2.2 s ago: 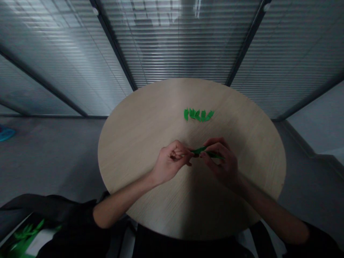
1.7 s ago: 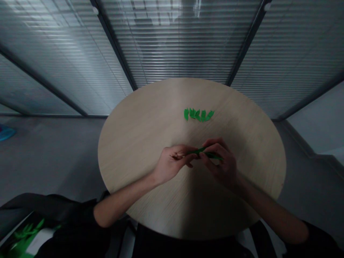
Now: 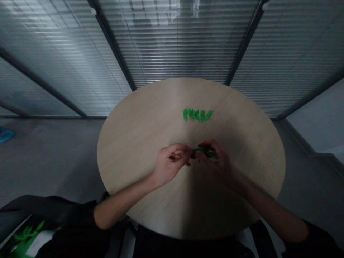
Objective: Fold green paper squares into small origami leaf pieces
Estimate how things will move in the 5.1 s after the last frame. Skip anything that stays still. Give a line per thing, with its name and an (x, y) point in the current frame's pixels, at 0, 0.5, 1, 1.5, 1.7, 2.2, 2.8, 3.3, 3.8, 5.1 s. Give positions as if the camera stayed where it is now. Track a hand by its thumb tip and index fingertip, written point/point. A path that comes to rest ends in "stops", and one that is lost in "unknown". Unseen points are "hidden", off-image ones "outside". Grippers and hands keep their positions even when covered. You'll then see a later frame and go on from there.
right hand: (196, 153)/(198, 149) (197, 152)/(199, 149) (196, 156)/(198, 148) (200, 151)/(197, 150) (200, 152)/(197, 151) (200, 153)/(197, 152) (200, 153)/(196, 152) (201, 150)/(200, 149) (197, 165)/(198, 144) (199, 154)/(198, 151)

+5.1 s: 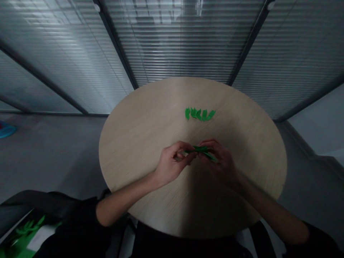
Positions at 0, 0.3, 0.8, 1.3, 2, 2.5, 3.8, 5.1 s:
left hand: (196, 154)/(193, 152) (197, 155)/(193, 153) (196, 154)/(193, 151) (195, 153)/(194, 150) (192, 149)/(190, 146) (194, 152)/(190, 150) (194, 153)/(190, 145) (192, 152)/(187, 140)
right hand: (199, 154)/(199, 151) (199, 155)/(199, 153) (201, 153)/(202, 153) (201, 151)/(203, 152) (202, 149)/(204, 151) (199, 150)/(201, 152) (202, 146)/(198, 151) (202, 148)/(199, 151)

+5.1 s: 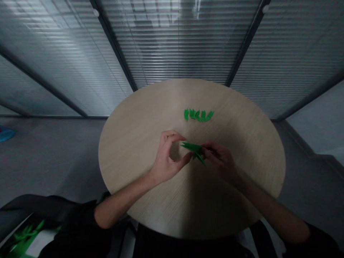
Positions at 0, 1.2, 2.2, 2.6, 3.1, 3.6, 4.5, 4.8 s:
green folded origami paper: (193, 149) (189, 155) (187, 157) (185, 156) (184, 156) (185, 153) (187, 150) (187, 154)
left hand: (191, 153)/(186, 141) (193, 159)/(194, 150) (195, 161)/(193, 155) (194, 157)/(193, 154) (192, 157)/(190, 154) (193, 155)/(192, 152) (192, 154)/(192, 150) (196, 158)/(192, 153)
right hand: (201, 149)/(199, 152) (199, 157)/(198, 154) (198, 159)/(199, 158) (198, 156)/(198, 157) (197, 156)/(198, 156) (199, 153)/(201, 154) stops

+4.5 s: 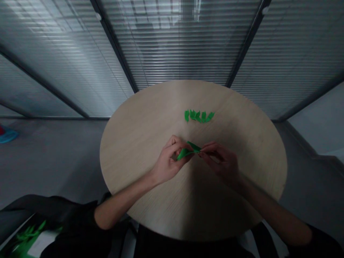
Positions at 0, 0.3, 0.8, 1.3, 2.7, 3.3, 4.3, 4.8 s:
left hand: (193, 155)/(193, 151) (197, 159)/(193, 154) (197, 159)/(190, 157) (198, 159)/(190, 156) (193, 157)/(187, 157) (192, 154)/(186, 156) (194, 158)/(189, 157) (194, 159)/(191, 155)
right hand: (201, 154)/(202, 155) (201, 155)/(202, 157) (199, 156)/(201, 157) (200, 156)/(201, 155) (198, 156)/(197, 157) stops

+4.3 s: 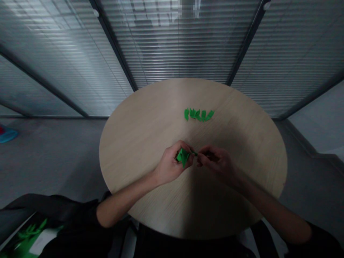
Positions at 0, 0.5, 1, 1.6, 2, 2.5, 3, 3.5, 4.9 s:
green folded origami paper: (184, 156) (186, 155) (191, 151) (192, 153) (193, 153) (194, 153) (197, 154) (193, 153) (199, 155)
left hand: (194, 157)/(189, 156) (194, 157)/(191, 154) (191, 157)/(191, 144) (192, 157)/(194, 150) (192, 157)/(194, 150) (194, 160)/(195, 157) (196, 162)/(196, 158) (193, 158)/(194, 152) (192, 162)/(198, 153)

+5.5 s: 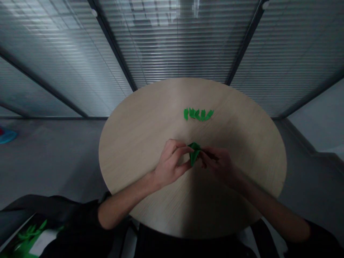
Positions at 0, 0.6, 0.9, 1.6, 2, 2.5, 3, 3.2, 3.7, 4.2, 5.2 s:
left hand: (192, 160)/(193, 152) (190, 151)/(192, 151) (191, 152)/(192, 152) (197, 164)/(193, 157) (196, 160)/(193, 158) (194, 154)/(188, 156) (194, 153)/(188, 155) (192, 153)/(187, 156) (192, 153)/(184, 155) (192, 153)/(187, 152) (193, 155)/(187, 156)
right hand: (197, 152)/(193, 158) (203, 153)/(199, 141) (202, 151)/(197, 144) (200, 153)/(199, 148) (201, 157)/(196, 152) (199, 156)/(197, 151) (201, 155)/(198, 151) (200, 155)/(198, 151) (200, 156)/(197, 152) (201, 155)/(198, 151) (200, 157)/(198, 155)

